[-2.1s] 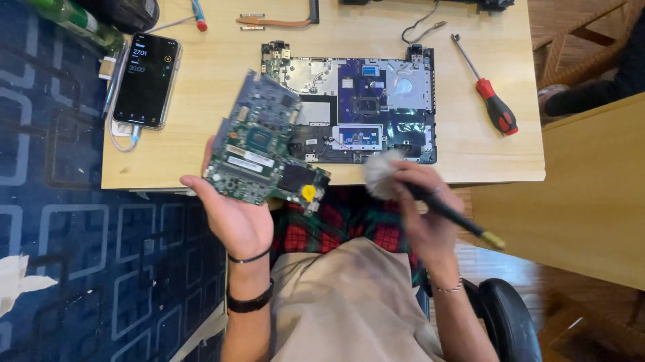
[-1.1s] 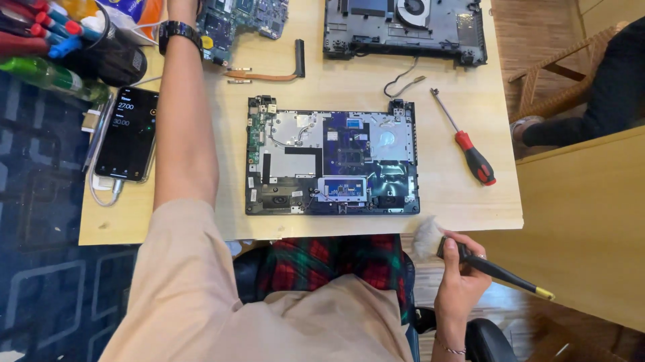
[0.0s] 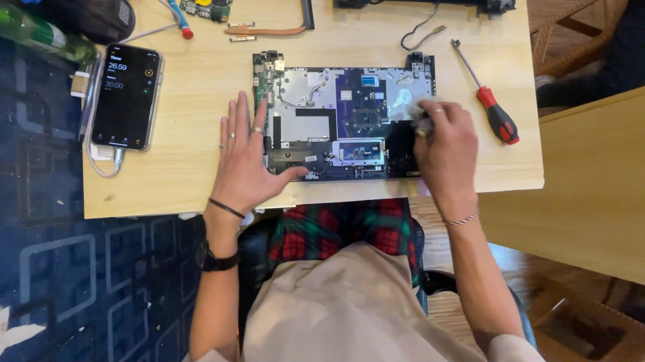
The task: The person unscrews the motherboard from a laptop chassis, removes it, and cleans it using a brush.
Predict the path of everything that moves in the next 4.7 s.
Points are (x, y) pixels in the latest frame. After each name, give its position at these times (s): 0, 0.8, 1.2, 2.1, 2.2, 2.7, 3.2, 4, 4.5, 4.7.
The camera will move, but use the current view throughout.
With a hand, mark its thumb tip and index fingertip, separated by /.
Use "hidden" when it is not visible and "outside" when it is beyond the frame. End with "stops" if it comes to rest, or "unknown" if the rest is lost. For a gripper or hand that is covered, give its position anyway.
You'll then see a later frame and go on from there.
black-handled brush with white bristles: (423, 125) (463, 145) (481, 162) (503, 196) (510, 198) (492, 186) (491, 186) (491, 193) (493, 202) (485, 200)
small rectangular metal bracket: (365, 119) (365, 119) (365, 119) (351, 116) (310, 117) (229, 126) (218, 116) (212, 102) stops
thin red and black wire: hidden hidden hidden hidden hidden hidden hidden (327, 175) (338, 180) (339, 189)
left hand: (309, 169)/(262, 97) (310, 169)/(280, 115) (353, 146)/(339, 125) (338, 120)/(345, 126) (316, 121)/(324, 123) (213, 131)/(219, 133) (206, 118)/(206, 113) (331, 175)/(315, 162) (320, 179)/(318, 186) (334, 195)/(320, 194)
right hand: (428, 133)/(422, 104) (440, 127)/(440, 120) (457, 140)/(460, 134) (479, 167)/(481, 163) (485, 168)/(487, 165) (464, 159)/(467, 154) (462, 158)/(465, 155) (462, 165)/(465, 162) (464, 172)/(468, 169) (454, 170)/(462, 164)

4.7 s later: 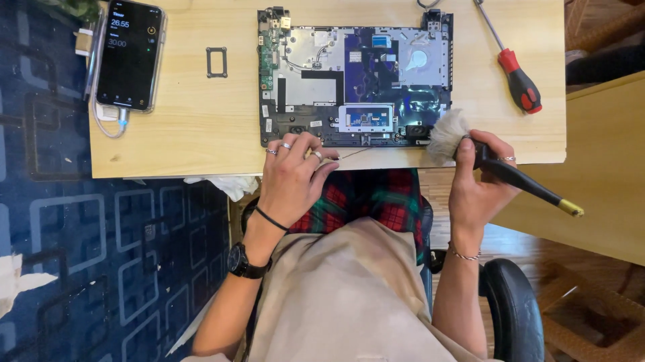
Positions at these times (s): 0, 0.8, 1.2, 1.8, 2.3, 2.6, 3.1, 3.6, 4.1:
black-handled brush with white bristles: (500, 169) (404, 165) (353, 166) (474, 140) (464, 119) (371, 123) (389, 78) (436, 49) (448, 72)
left hand: (339, 163)/(325, 162) (341, 137)/(336, 137) (342, 138)/(330, 145) (337, 141)/(325, 147) (335, 140)/(324, 147) (333, 139)/(322, 148) (332, 140)/(321, 150) (329, 139)/(322, 145) (329, 139)/(324, 140)
right hand: (468, 136)/(476, 130) (391, 149)/(375, 141) (350, 152)/(343, 145) (465, 111)/(462, 108) (455, 100)/(457, 96) (341, 114)/(340, 113) (360, 67)/(361, 61) (426, 42)/(415, 31) (431, 88)/(420, 72)

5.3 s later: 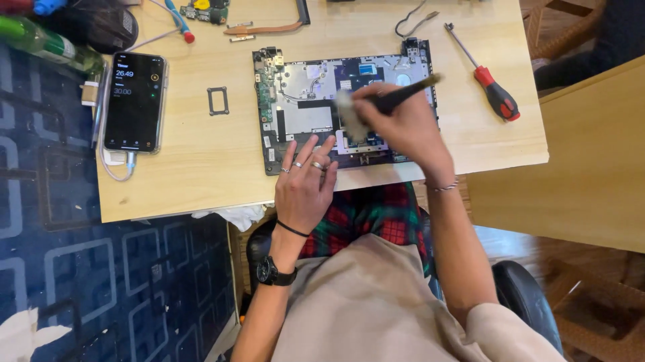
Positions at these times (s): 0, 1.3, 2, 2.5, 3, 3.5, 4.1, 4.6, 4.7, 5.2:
black-handled brush with white bristles: (383, 102) (379, 97) (364, 99) (287, 130) (282, 143) (288, 127) (327, 72) (309, 96) (302, 109) (306, 116)
left hand: (339, 163)/(328, 170) (354, 176)/(346, 172) (354, 178)/(349, 169) (353, 180)/(348, 180) (352, 183)/(347, 183) (351, 183)/(346, 183) (356, 179)/(350, 172) (356, 179)/(348, 176) stops
right hand: (355, 101)/(352, 97) (374, 96)/(374, 94) (334, 100)/(329, 97) (260, 139)/(252, 135) (255, 155)/(243, 152) (270, 130)/(261, 112) (306, 72)/(298, 58) (298, 93)/(286, 86) (313, 124)/(302, 115) (311, 121)/(296, 118)

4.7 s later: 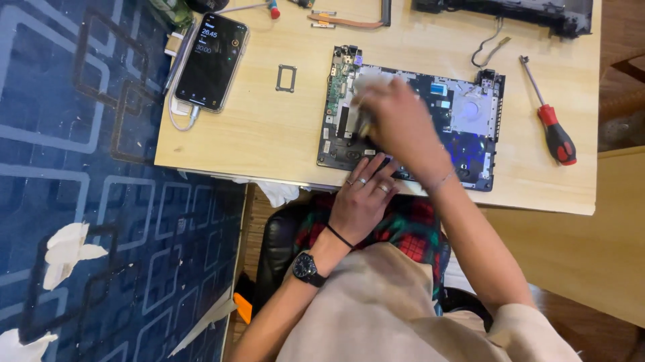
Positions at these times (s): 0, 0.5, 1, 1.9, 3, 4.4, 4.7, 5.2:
black-handled brush with white bristles: (366, 106) (369, 113) (426, 71) (412, 66) (351, 41) (332, 66) (334, 94) (321, 133)
right hand: (371, 123)/(364, 111) (372, 119)/(359, 112) (401, 76)/(409, 64) (392, 70)/(401, 65) (339, 43)/(338, 52) (323, 77)/(323, 75) (318, 111)/(318, 112) (311, 152)/(316, 152)

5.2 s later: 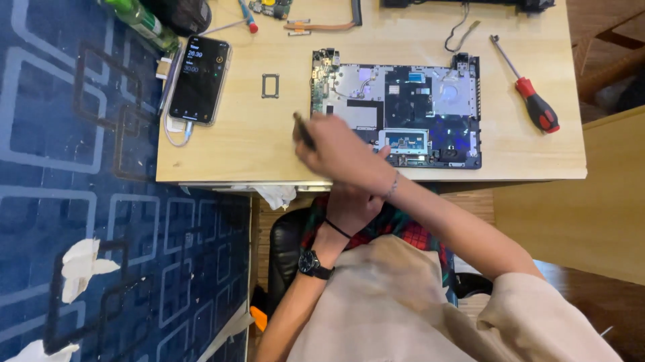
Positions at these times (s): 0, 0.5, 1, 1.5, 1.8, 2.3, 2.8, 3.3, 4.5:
black-handled brush with white bristles: (305, 134) (307, 118) (319, 84) (320, 77) (300, 163) (325, 112) (442, 118) (363, 156) (435, 143)
left hand: (385, 177)/(383, 173) (383, 184)/(375, 185) (387, 181)/(380, 179) (388, 180)/(381, 176) (388, 181)/(382, 179) (384, 183)/(377, 174) (387, 185)/(380, 177) (327, 168)/(304, 138) (312, 165)/(305, 144)
right hand: (298, 153)/(303, 152) (291, 138)/(298, 138) (304, 95)/(315, 105) (313, 82)/(309, 79) (289, 178)/(297, 180) (316, 114)/(307, 106) (412, 110)/(406, 103) (358, 161)/(354, 152) (426, 141)/(420, 137)

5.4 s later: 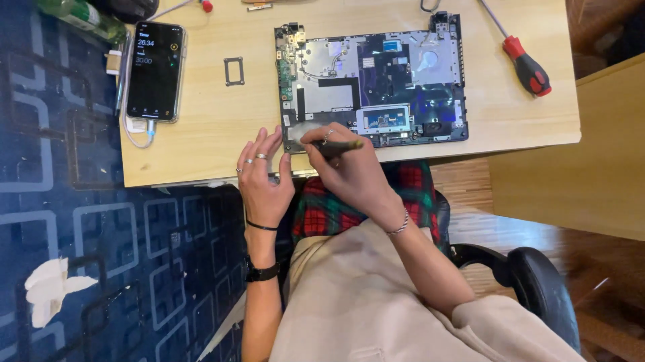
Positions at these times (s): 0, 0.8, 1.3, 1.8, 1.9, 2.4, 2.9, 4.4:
black-handled brush with white bristles: (324, 145) outside stops
red and black screwdriver: (513, 47) (513, 47) (535, 56) (495, 169) (495, 172) (485, 182) (457, 203) outside
left hand: (288, 153)/(281, 134) (285, 157)/(281, 139) (295, 157)/(287, 135) (437, 138)/(438, 109) (439, 146)/(442, 124) (414, 154)/(418, 143) (374, 179)/(375, 173) (278, 46)/(283, 38)
right hand: (310, 149)/(302, 144) (496, 6)/outside (541, 83)/(550, 66) (499, 180)/(519, 164) (499, 184)/(519, 168) (492, 191)/(508, 177) (475, 219)/(491, 203) outside

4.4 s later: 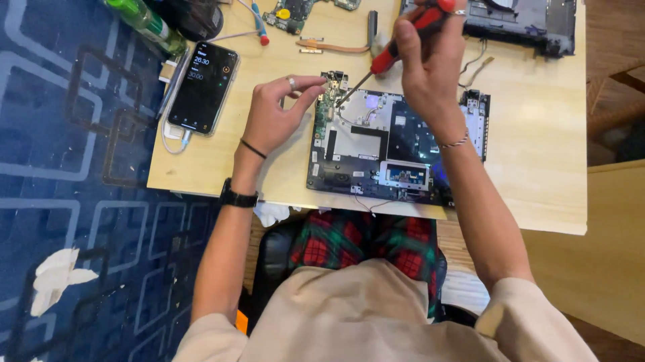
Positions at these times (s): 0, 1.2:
red and black screwdriver: (384, 61) (347, 29)
left hand: (322, 90)/(327, 83) (343, 85)/(334, 84)
right hand: (405, 24)/(420, 0) (334, 32)/outside

